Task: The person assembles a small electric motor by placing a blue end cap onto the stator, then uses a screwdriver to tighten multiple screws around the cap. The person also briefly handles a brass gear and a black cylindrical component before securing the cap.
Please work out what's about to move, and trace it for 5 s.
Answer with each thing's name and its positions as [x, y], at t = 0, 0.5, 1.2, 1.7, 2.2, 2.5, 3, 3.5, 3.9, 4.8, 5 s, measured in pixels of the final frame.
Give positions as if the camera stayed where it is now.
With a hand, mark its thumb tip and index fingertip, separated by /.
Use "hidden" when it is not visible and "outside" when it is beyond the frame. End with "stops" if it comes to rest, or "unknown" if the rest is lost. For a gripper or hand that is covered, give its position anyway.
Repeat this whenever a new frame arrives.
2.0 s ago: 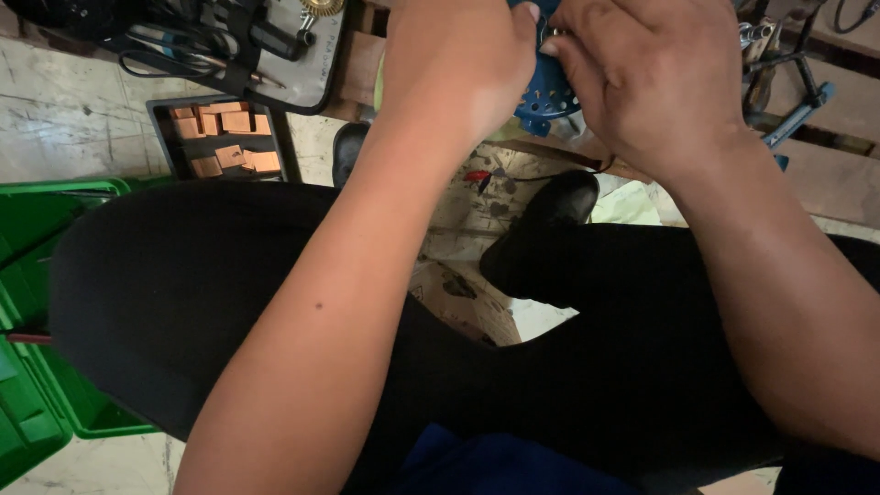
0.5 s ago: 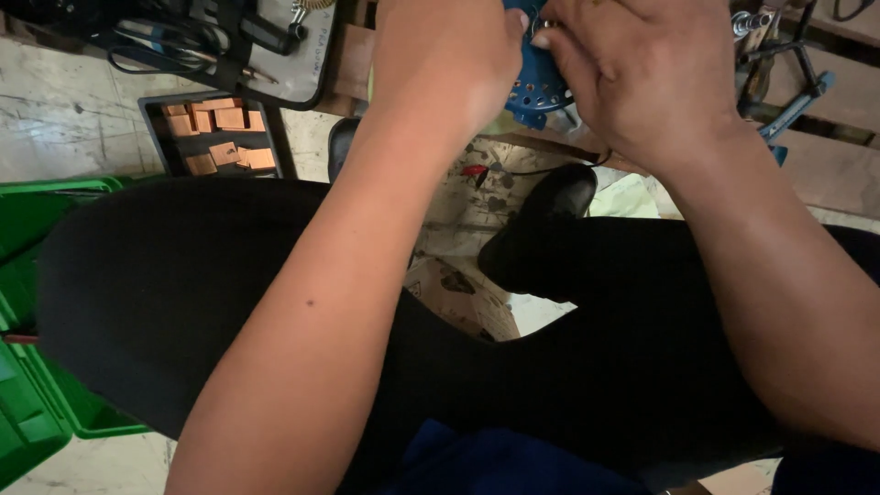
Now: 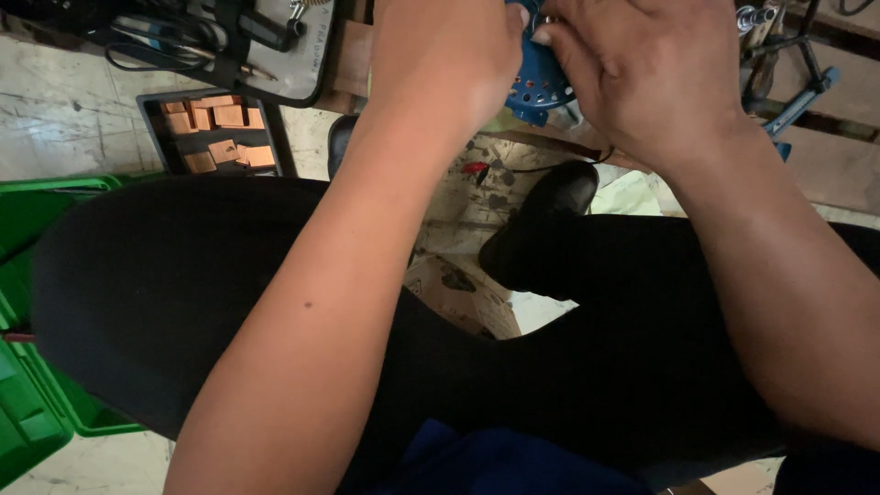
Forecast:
blue round motor end cap: [533, 47] [573, 15] outside outside [552, 20] [536, 34] [532, 40] [522, 51] [535, 48] [539, 44] [540, 40]
left hand: [507, 5]/[497, 26] outside/[527, 12] outside outside outside outside/[480, 6] [532, 53]/outside [525, 73]/[510, 2] [525, 78]/outside [512, 33]/outside [511, 31]/outside
right hand: [550, 23]/[552, 1] outside outside outside [568, 2]/outside [544, 27]/[558, 6] [544, 38]/[549, 16] unknown

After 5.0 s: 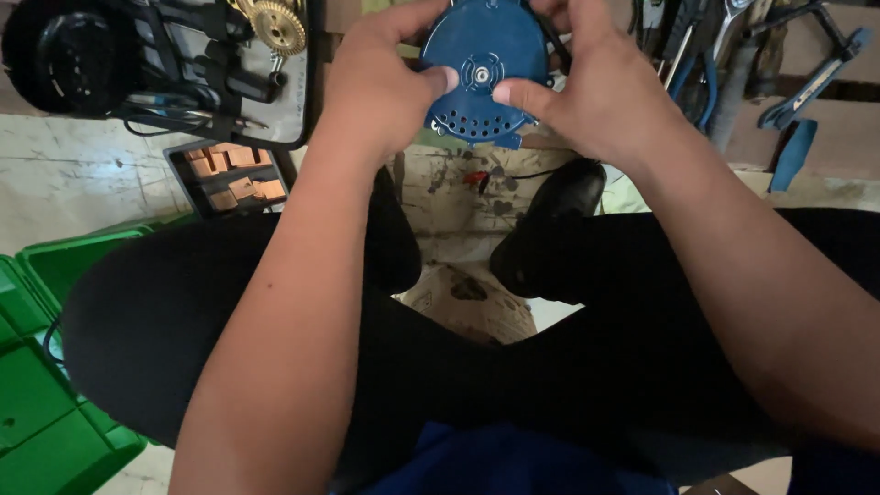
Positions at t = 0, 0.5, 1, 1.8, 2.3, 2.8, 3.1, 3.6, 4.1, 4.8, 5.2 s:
left hand: [450, 71]/outside [448, 61]/outside [450, 61]/outside [451, 61]/outside [432, 61]/[439, 12] [435, 146]/[424, 126] [435, 136]/[428, 143] [424, 138]/[422, 157] [432, 138]/[424, 155] [429, 137]/[416, 149] [228, 5]/[262, 22]
right hand: [501, 94]/[541, 8] [531, 78]/[547, 22] [550, 129]/[561, 99] [548, 100]/[564, 109] [548, 105]/[574, 121] [540, 116]/[576, 116] [544, 118]/[571, 117] [558, 115]/[585, 123] [544, 118]/[582, 120] [548, 116]/[583, 120] [577, 105]/[613, 104]

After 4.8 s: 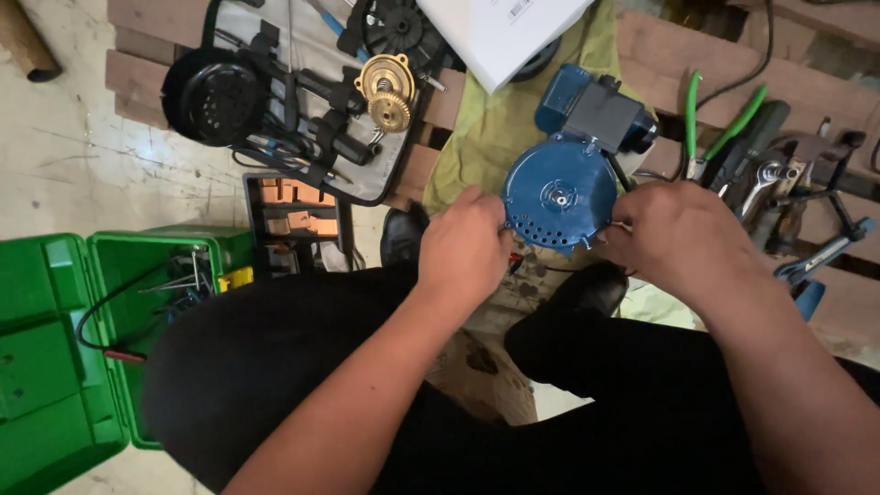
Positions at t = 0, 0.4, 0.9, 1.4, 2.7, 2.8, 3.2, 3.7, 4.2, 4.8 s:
left hand: [499, 230]/[488, 239] [379, 105]/[394, 117] [373, 25]/[362, 31] [361, 13]/[360, 18] [338, 133]/[345, 135] [344, 128]/[346, 138] [362, 116]/[355, 133] [363, 133]/[364, 136] [363, 110]/[379, 111] [386, 96]/[381, 104]
right hand: [608, 240]/[636, 251] [639, 243]/[666, 247] [691, 244]/[694, 226] [688, 241]/[698, 207] [670, 252]/[666, 202] [671, 250]/[663, 203] [674, 255]/[672, 203] [669, 251]/[674, 195] [678, 255]/[676, 200] [675, 258]/[672, 205]

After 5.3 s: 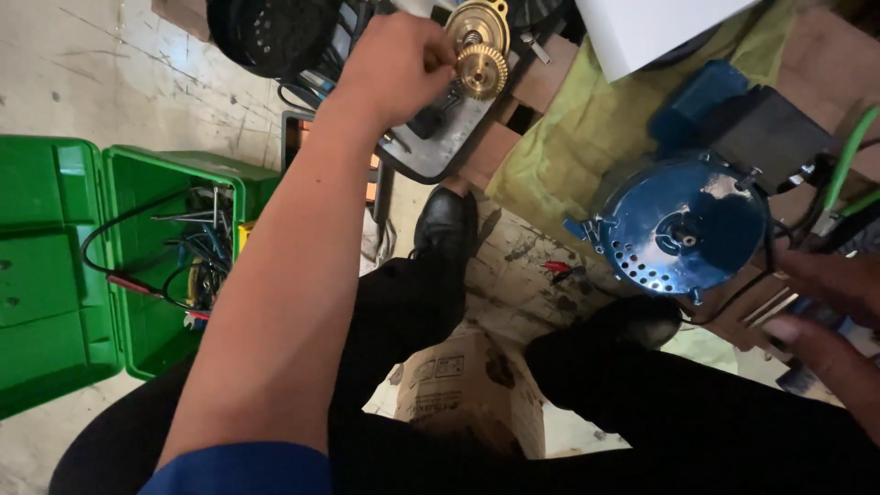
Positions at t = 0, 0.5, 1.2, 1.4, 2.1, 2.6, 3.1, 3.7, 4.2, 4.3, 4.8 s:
left hand: [452, 66]/[446, 67] [457, 74]/[444, 83] [444, 85]/[460, 76] [450, 88]/[452, 83] [447, 93]/[442, 91] [437, 85]/[443, 87] [447, 88]/[446, 76] [438, 87]/[433, 80] [435, 90]/[431, 88] [437, 88]/[431, 85] [627, 135]/[662, 104]
right hand: [779, 319]/[790, 246] [770, 317]/[756, 251] [772, 323]/[786, 248] [767, 320]/[784, 251] [771, 324]/[786, 253] [779, 323]/[788, 254] [833, 306]/[851, 237] [877, 324]/outside [856, 329]/[873, 248] [854, 330]/[878, 248] outside

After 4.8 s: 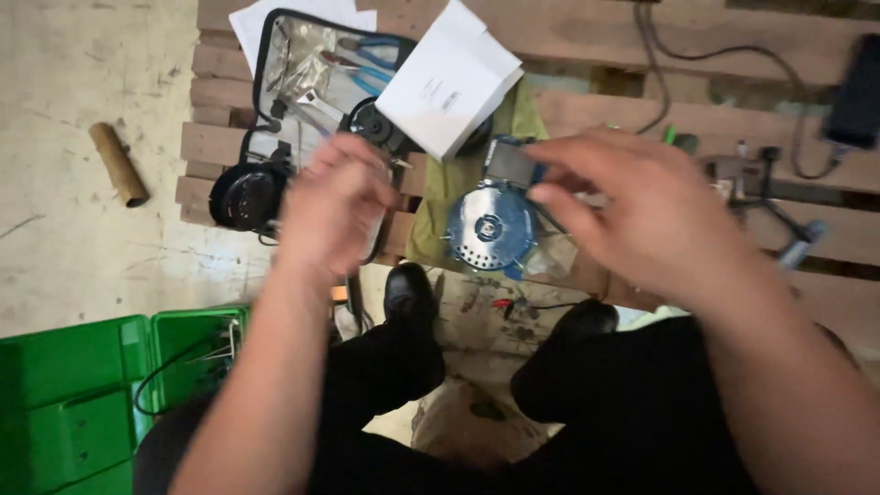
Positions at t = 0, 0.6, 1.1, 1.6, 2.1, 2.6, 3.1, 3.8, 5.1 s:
amber-handled screwdriver: hidden hidden hidden hidden hidden [732, 218] [732, 218] hidden [745, 253]
small metal screw: hidden hidden [742, 410] [739, 423] [554, 235] [495, 214] [516, 243] [535, 243] [538, 243]
left hand: [376, 180]/[369, 162] [591, 348]/[602, 318] [675, 383]/[720, 382] [724, 450]/[756, 409] [548, 248]/[551, 241] [495, 215]/[496, 209] [514, 250]/[512, 241] [523, 246]/[533, 250] [530, 251]/[534, 246]
right hand: [536, 201]/[528, 165] [625, 383]/[606, 361] [781, 445]/[754, 413] [763, 404]/[780, 336] [683, 199]/[686, 187] [638, 190]/[665, 168] [645, 194]/[678, 167] [698, 157]/[698, 144] [746, 277]/[749, 291]

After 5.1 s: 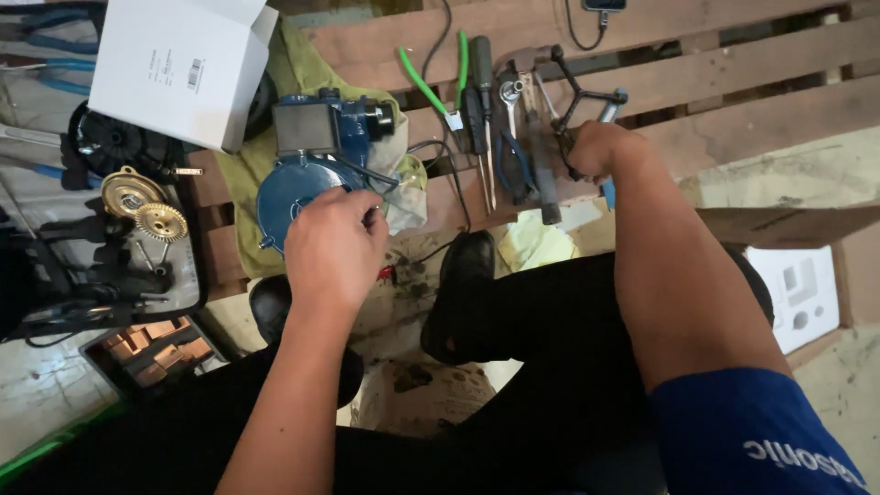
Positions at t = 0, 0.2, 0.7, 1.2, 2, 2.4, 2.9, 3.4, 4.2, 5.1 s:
amber-handled screwdriver: [565, 140] [566, 142] [609, 179] [613, 127] [597, 133] [583, 153] [542, 178] [433, 221] [373, 262] [324, 249]
left hand: [375, 219]/[377, 211] [375, 216]/[378, 209] [375, 214]/[379, 207] [363, 216]/[370, 199] [351, 227]/[358, 249] [360, 218]/[374, 204] [350, 220]/[364, 225] [360, 215]/[368, 193] [362, 218]/[370, 202] [348, 261]/[263, 180]
right hand: [575, 161]/[581, 171] [575, 163]/[580, 175] [595, 177]/[625, 204] [645, 117]/[650, 84] [624, 137]/[615, 96] [597, 158]/[593, 113] [552, 177]/[541, 130] [461, 214]/[444, 185] [435, 256]/[397, 245] [351, 237]/[343, 194]

